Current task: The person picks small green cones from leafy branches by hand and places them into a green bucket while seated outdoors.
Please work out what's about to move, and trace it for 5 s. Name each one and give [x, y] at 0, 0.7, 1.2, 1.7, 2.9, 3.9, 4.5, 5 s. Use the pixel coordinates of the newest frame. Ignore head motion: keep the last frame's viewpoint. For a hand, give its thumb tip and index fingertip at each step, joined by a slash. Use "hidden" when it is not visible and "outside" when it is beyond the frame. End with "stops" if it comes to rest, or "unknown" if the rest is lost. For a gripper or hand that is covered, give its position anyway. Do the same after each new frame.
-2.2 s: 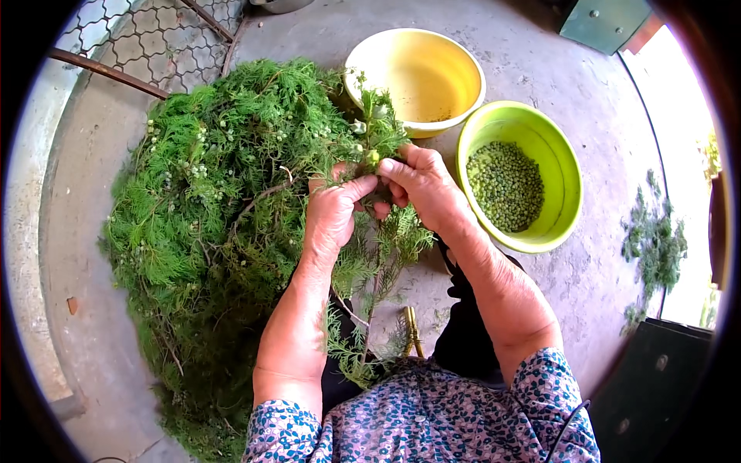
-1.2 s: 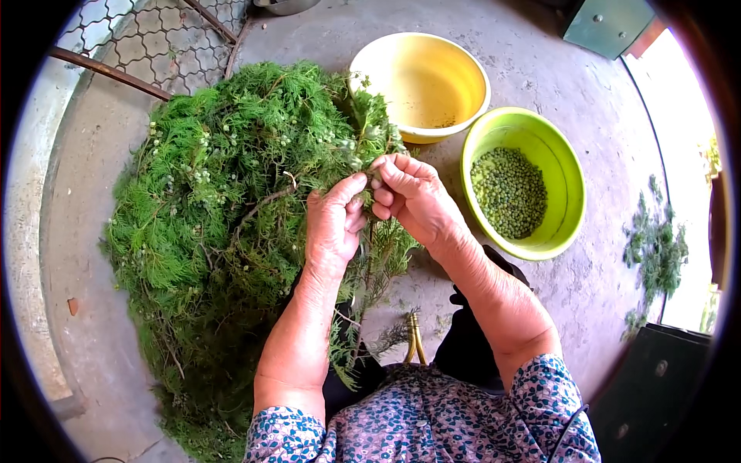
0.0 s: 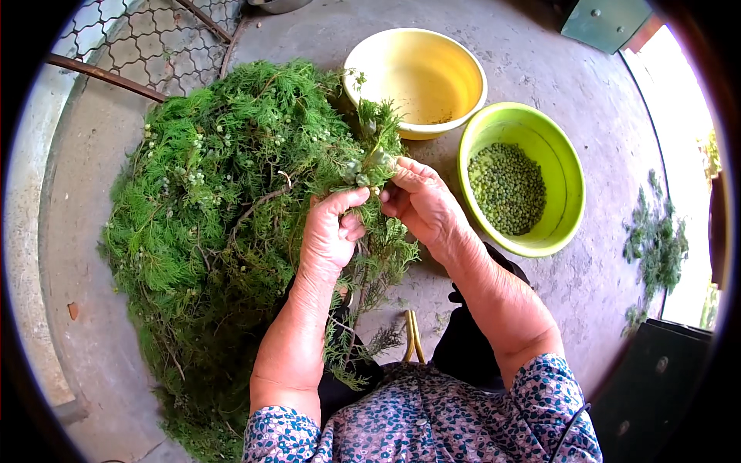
leafy cypress branch with cones: [366, 220] [359, 216] [356, 217] [358, 215] [361, 210] [376, 210] [364, 216] [354, 169]
left hand: [358, 189]/[356, 189] [359, 190]/[357, 180] [356, 182]/[358, 176] [365, 184]/[364, 170] [371, 186]/[375, 187] [358, 184]/[353, 186] [297, 163]/[315, 176] [298, 157]/[305, 162]
right hand: [388, 161]/[383, 170] [381, 164]/[370, 167] [373, 171]/[370, 174] [393, 164]/[391, 166] [427, 136]/[418, 133] [432, 143]/[424, 148] [432, 192]/[429, 188] [382, 228]/[382, 204]

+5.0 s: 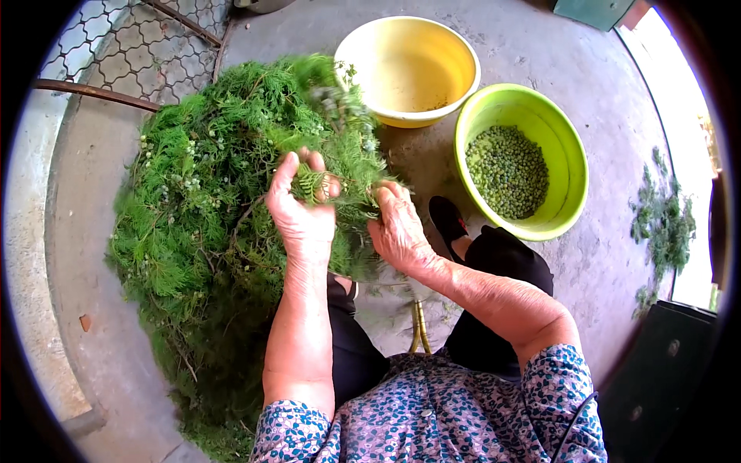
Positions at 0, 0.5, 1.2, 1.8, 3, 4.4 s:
leafy cypress branch with cones: [342, 162] [347, 160] [363, 165] stops
left hand: [283, 156]/[292, 160] [346, 158]/[337, 149] [379, 181]/[380, 172] [376, 166]/[368, 166] [358, 180]/[346, 169] [340, 172]/[343, 164]
right hand: [376, 220]/[374, 195] [383, 215]/[380, 197] [370, 170]/[383, 167] [378, 152]/[392, 148] [375, 162]/[375, 173] [378, 159]/[372, 164]

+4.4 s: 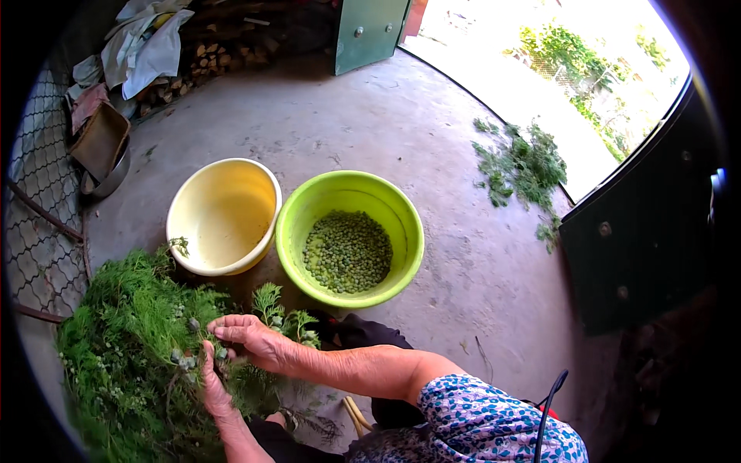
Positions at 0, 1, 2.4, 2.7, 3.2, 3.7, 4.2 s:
leafy cypress branch with cones: [218, 336] [208, 347] [224, 349] [227, 346] [225, 345] [231, 341] [226, 344]
left hand: [204, 346]/[206, 336] [207, 338]/[204, 337] [217, 337]/[219, 336] [229, 336]/[234, 337] [233, 334]/[227, 330] [225, 337]/[233, 334] [211, 338]/[221, 331]
right hand: [217, 329]/[215, 334] [219, 344]/[217, 339] [293, 242]/[289, 232] [276, 254]/[273, 240] [229, 328]/[228, 322] [232, 314]/[229, 311] [229, 318]/[226, 312]

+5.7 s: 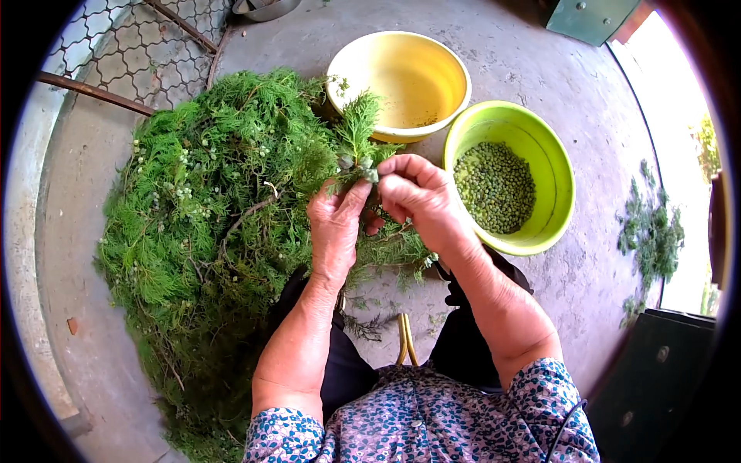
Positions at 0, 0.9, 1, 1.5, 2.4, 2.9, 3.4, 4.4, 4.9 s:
leafy cypress branch with cones: [364, 194] [353, 203] [356, 200] [348, 199] [360, 199] [357, 205] [361, 207] [352, 199] [359, 206]
left hand: [367, 180]/[369, 180] [351, 176]/[356, 174] [354, 176]/[357, 173] [345, 175]/[348, 173] [361, 196]/[362, 180] [365, 199]/[372, 179] [368, 206]/[375, 186] [375, 207]/[381, 193] [359, 199]/[373, 180]
right hand: [391, 174]/[385, 166] [366, 201]/[370, 185] [363, 206]/[365, 190] [377, 183]/[374, 179] [424, 144]/[422, 148] [385, 178]/[381, 173] [386, 180]/[381, 176] [373, 190]/[387, 166] [395, 167]/[386, 179]

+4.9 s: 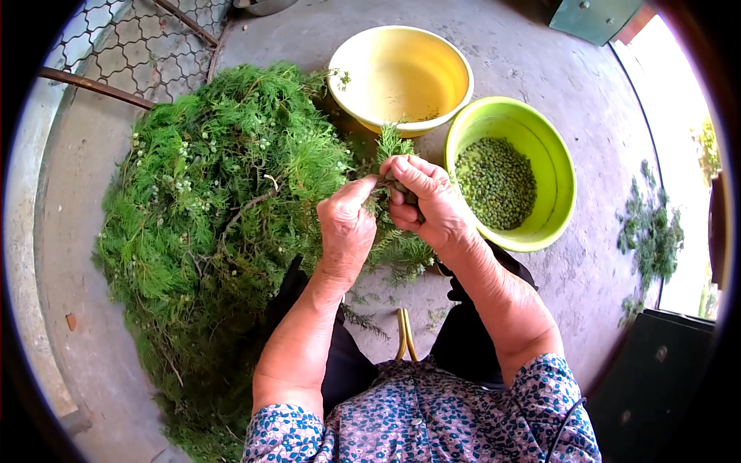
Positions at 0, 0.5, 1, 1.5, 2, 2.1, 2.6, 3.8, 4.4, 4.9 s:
leafy cypress branch with cones: [361, 199] [360, 195] [357, 189] [361, 193] [357, 197] [370, 189] [396, 188] [385, 202] [356, 200] [362, 206]
left hand: [361, 192]/[375, 173] [345, 171]/[347, 177] [313, 157]/[318, 164] [303, 154]/[313, 155] [299, 158]/[290, 154] [306, 159]/[275, 148] [377, 187]/[388, 176] [363, 186]/[367, 182] [353, 204]/[365, 173] [364, 204]/[373, 178]
right hand: [399, 159]/[389, 172] [536, 133]/[539, 132] [549, 147]/[549, 142] [404, 194]/[399, 180] [392, 187]/[382, 174] [391, 180]/[384, 167] [389, 173]/[392, 162] [399, 166]/[388, 169] [433, 139]/[426, 133] [399, 168]/[395, 154]

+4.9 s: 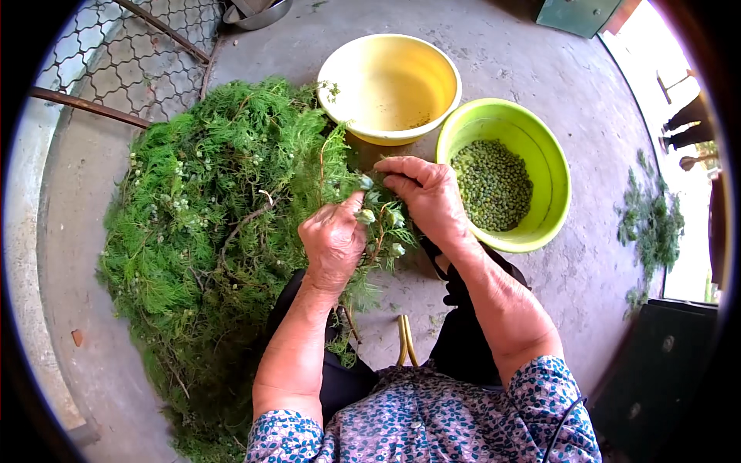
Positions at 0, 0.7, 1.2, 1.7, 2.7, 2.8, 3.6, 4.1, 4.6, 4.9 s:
leafy cypress branch with cones: [351, 218] [354, 229] [364, 226] [357, 226] [348, 216] [349, 216] [380, 226] [370, 229] [362, 245] [364, 245]
left hand: [353, 216]/[359, 190] [365, 218]/[371, 196] [383, 221]/[386, 201] [369, 222]/[370, 211] [338, 173]/[337, 189] [339, 172]/[340, 185] [357, 180]/[347, 169] [383, 191]/[371, 182] [358, 190]/[361, 186] [341, 183]/[351, 183]
right hand: [385, 179]/[380, 166] [378, 172]/[374, 184] [418, 155]/[407, 172] [383, 213]/[373, 193] [535, 138]/[543, 124] [539, 137]/[545, 125] [387, 187]/[379, 183] [387, 181]/[384, 174] [387, 173]/[378, 182] [373, 193]/[367, 183]

